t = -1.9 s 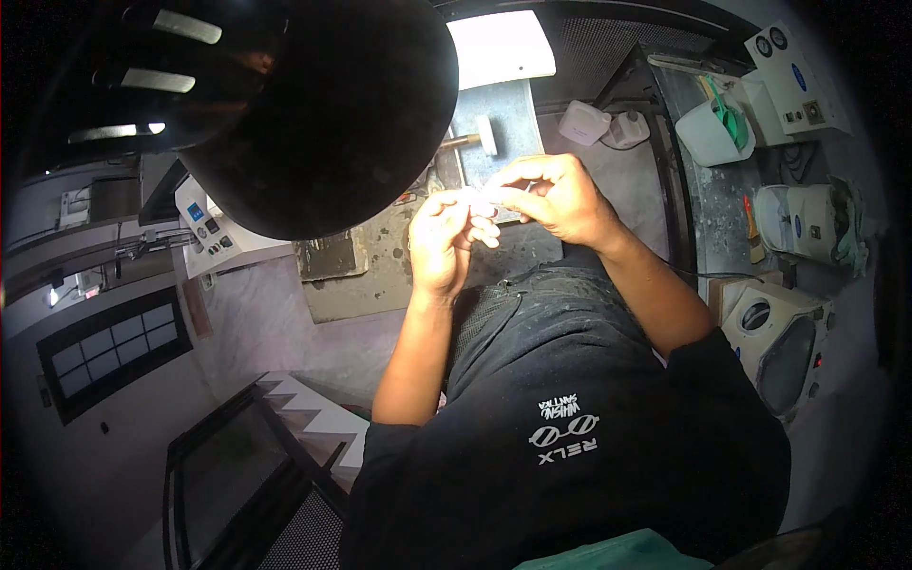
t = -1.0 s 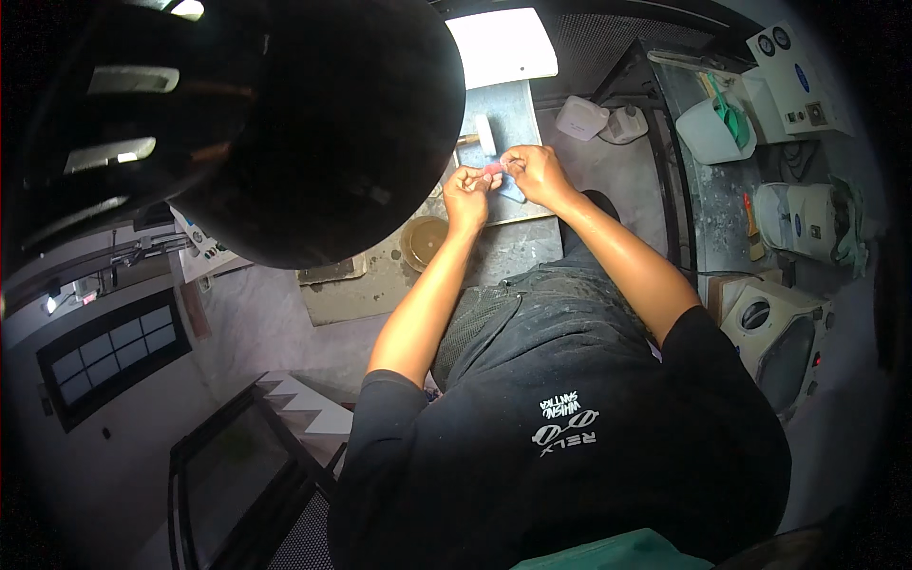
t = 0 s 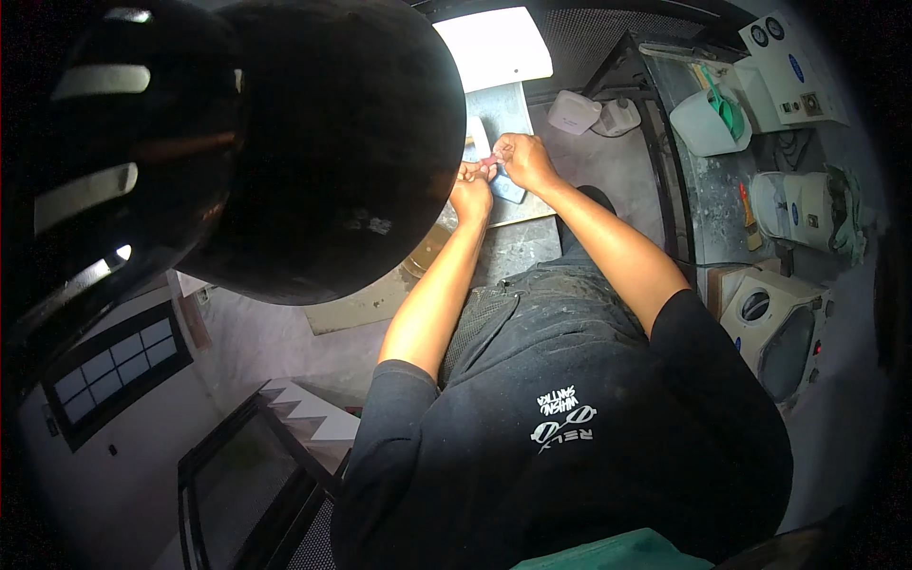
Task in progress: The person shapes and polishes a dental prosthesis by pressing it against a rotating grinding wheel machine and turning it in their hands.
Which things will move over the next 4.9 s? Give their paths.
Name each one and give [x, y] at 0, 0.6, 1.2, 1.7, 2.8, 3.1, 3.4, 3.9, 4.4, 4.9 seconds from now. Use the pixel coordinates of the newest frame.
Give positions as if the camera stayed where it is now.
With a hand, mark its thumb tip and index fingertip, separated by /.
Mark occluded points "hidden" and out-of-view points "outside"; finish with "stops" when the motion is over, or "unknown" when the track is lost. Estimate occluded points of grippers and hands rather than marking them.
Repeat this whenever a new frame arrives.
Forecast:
left hand: [485, 164]/[485, 165] [484, 162]/[485, 163] [479, 161]/[484, 159] [473, 158]/[481, 153] [478, 164]/[483, 161] [473, 158]/[483, 155] [466, 155]/[477, 154] [470, 156]/[480, 154] [465, 152]/[474, 153] [462, 152]/[471, 154]

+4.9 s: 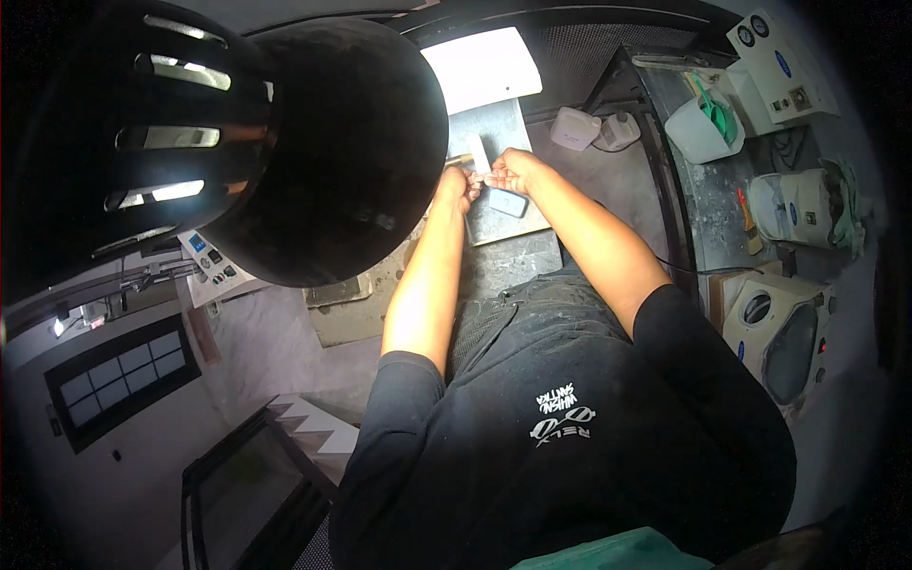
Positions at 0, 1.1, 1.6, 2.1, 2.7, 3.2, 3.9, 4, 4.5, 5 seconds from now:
pink dental prosthesis: [480, 177] [484, 182] [481, 180] [484, 205] [476, 212] [471, 214] [481, 221] [483, 221] [480, 231] [477, 230]
left hand: [465, 169]/[474, 171] [463, 170]/[469, 167] [465, 169]/[469, 167] [462, 198]/[469, 193] [451, 207]/[459, 202] [446, 214]/[453, 207] [453, 224]/[455, 211] stops
right hand: [496, 159]/[490, 165] [494, 162]/[488, 168] [495, 165]/[484, 170] [499, 188]/[495, 191] [492, 195]/[488, 199] [492, 196]/[485, 195] [508, 200]/[495, 202] [511, 202]/[498, 203] [505, 218]/[493, 217] [507, 222]/[495, 223]

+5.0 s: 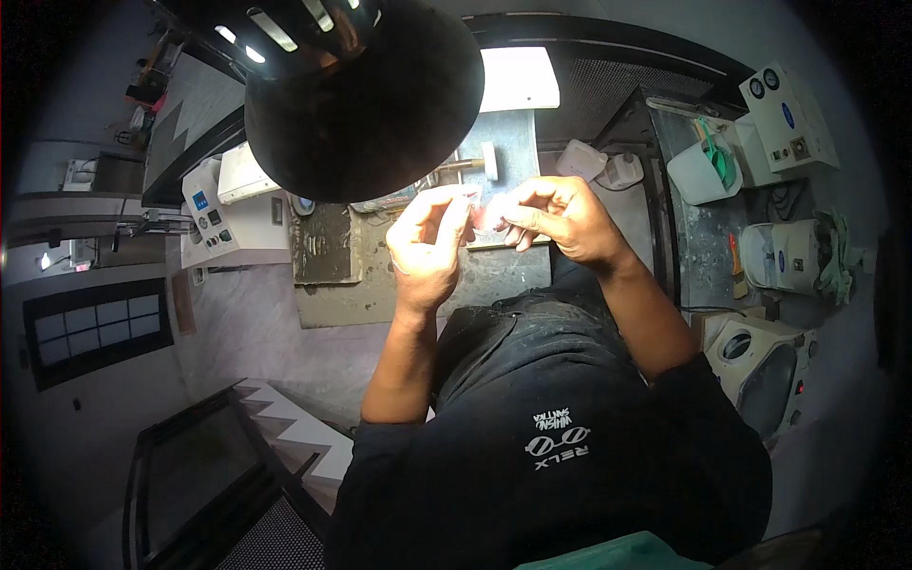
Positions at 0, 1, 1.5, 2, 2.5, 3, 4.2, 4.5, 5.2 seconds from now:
pink dental prosthesis: [483, 214] [489, 217] [491, 220] [489, 222] [491, 223] [495, 194] [497, 184] stops
left hand: [466, 205]/[471, 193] [472, 221]/[474, 198] [475, 228]/[477, 209] [475, 231]/[479, 215] [474, 230]/[480, 217] [487, 201]/[484, 198] [488, 191]/[490, 188] [484, 188]/[487, 186] [477, 184]/[479, 182]
right hand: [512, 211]/[500, 211] [514, 216]/[505, 210] [516, 220]/[509, 213] [516, 224]/[508, 213] [516, 219]/[512, 210] [509, 196]/[509, 190] [510, 176]/[506, 176] [507, 181]/[504, 181] [502, 188]/[502, 186]

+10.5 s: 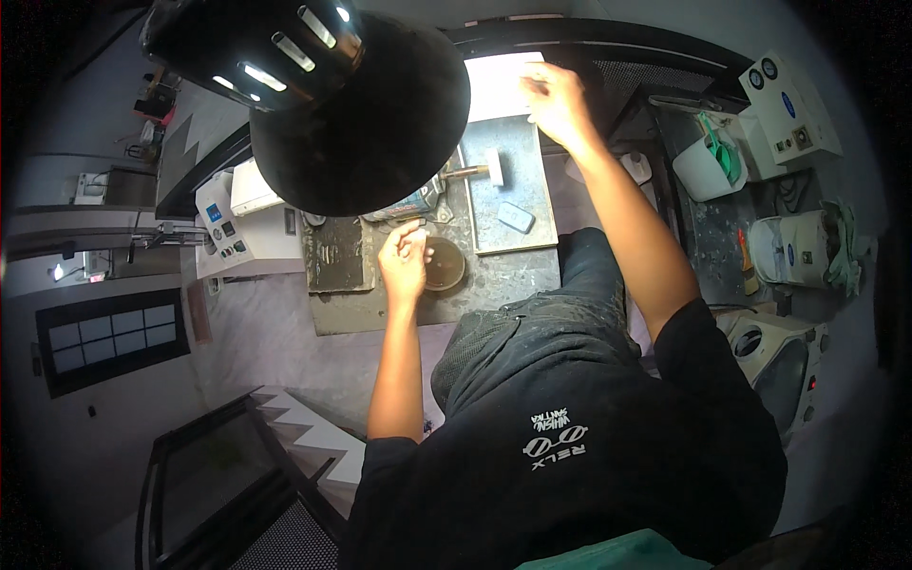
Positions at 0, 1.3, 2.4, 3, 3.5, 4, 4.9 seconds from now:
pink dental prosthesis: [425, 251] [438, 256] [436, 259] [469, 235] [484, 223] [486, 206] [488, 216]
light blue polishing compound block: [516, 217] [516, 217] [516, 217] [516, 217] [517, 205] [504, 194] [500, 193]
pink U-shaped denture plate: [530, 88] [497, 173] [520, 228] hidden hidden hidden hidden
left hand: [423, 235]/[419, 224] [439, 250]/[439, 248] [436, 262]/[434, 251] [462, 228]/[464, 224] [473, 211]/[478, 213] [476, 199]/[482, 201] [479, 204]/[482, 204]
right hand: [518, 82]/[517, 71] [499, 184]/[497, 172] [515, 235]/[516, 224] [472, 229]/[472, 230] [505, 224]/[515, 206] [494, 208]/[517, 197] [492, 206]/[512, 191]

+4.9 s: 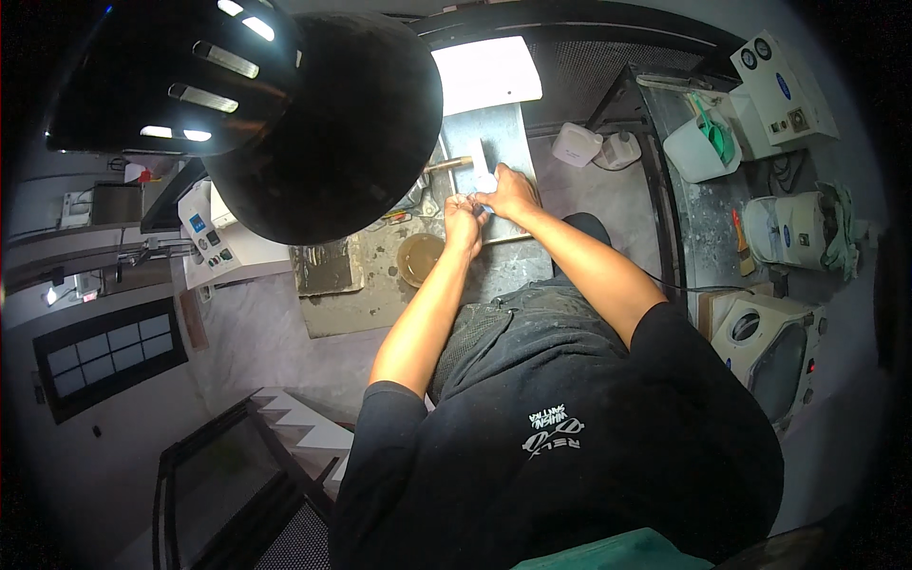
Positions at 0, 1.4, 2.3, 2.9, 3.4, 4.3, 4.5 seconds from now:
pink dental prosthesis: [475, 207] [476, 196] [486, 186] stops
left hand: [465, 195]/[468, 195] [470, 190]/[474, 191] [475, 180]/[478, 185] [472, 171]/[472, 177] stops
right hand: [479, 196]/[499, 180] [488, 188]/[511, 178] [490, 173]/[493, 176] [492, 166]/[489, 170] stops

